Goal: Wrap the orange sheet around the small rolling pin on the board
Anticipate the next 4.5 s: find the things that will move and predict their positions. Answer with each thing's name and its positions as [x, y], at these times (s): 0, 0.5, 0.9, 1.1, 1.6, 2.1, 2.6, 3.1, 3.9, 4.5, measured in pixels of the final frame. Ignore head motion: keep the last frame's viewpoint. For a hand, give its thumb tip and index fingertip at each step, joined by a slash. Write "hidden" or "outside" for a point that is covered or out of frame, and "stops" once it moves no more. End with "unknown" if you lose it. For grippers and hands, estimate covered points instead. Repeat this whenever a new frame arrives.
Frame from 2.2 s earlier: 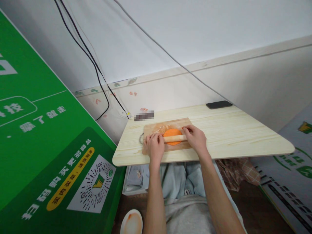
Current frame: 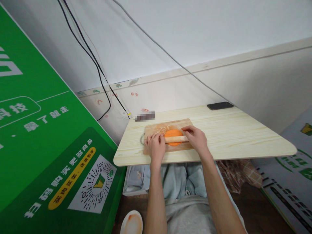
left hand: [160, 136]/[164, 137] [159, 138]/[165, 137] [158, 135]/[164, 133] [159, 134]/[160, 130] [161, 134]/[161, 132] [162, 135]/[162, 135] stops

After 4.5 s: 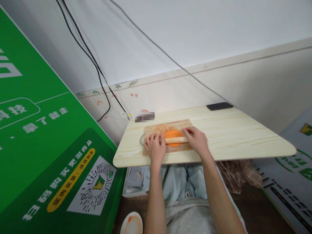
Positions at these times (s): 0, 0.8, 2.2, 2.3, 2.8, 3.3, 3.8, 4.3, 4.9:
right hand: [184, 129]/[182, 131] [183, 129]/[182, 132] [183, 128]/[182, 131] [183, 129]/[182, 131] [183, 133]/[180, 132] [184, 136]/[180, 134] [185, 136]/[179, 135] [184, 133]/[181, 133] [184, 127]/[183, 130]

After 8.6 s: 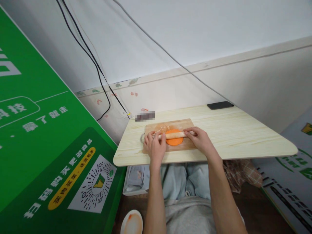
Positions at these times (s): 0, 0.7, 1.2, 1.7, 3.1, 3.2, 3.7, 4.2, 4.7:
small wooden rolling pin: [174, 135] [174, 136] [174, 136] [173, 136] [172, 134] [172, 133] [173, 129] stops
left hand: [163, 134]/[162, 134] [162, 134]/[162, 134] [162, 134]/[160, 132] [163, 134]/[162, 133] [162, 135]/[152, 127] [161, 134]/[152, 128] [172, 140]/[163, 133] [172, 140]/[166, 134] [170, 140]/[167, 132]

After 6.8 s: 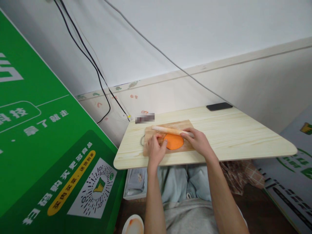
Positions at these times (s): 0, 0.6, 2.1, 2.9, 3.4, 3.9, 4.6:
small wooden rolling pin: [172, 131] [172, 137] [174, 138] [175, 142] [175, 137] stops
right hand: [182, 133]/[181, 132] [181, 132]/[180, 134] [185, 137]/[183, 137] [187, 142]/[186, 143] [186, 132]/[183, 132] [187, 137]/[182, 136] [184, 132]/[180, 135]

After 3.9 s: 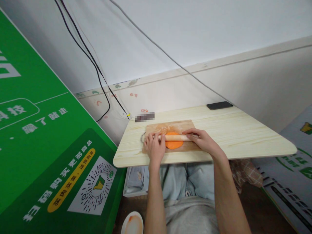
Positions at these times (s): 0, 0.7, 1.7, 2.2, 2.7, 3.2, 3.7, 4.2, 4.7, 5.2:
left hand: [162, 135]/[162, 134] [159, 135]/[160, 133] [155, 138]/[160, 136] [154, 134]/[157, 131] [154, 137]/[159, 134] [154, 134]/[156, 130] [157, 135]/[160, 133] stops
right hand: [187, 135]/[182, 135] [184, 131]/[181, 134] [186, 136]/[180, 136] [184, 128]/[182, 130] [186, 131]/[180, 130] [184, 129]/[181, 129] [181, 136]/[179, 133] [181, 132]/[179, 131] [184, 135]/[181, 134] [183, 130]/[181, 130]

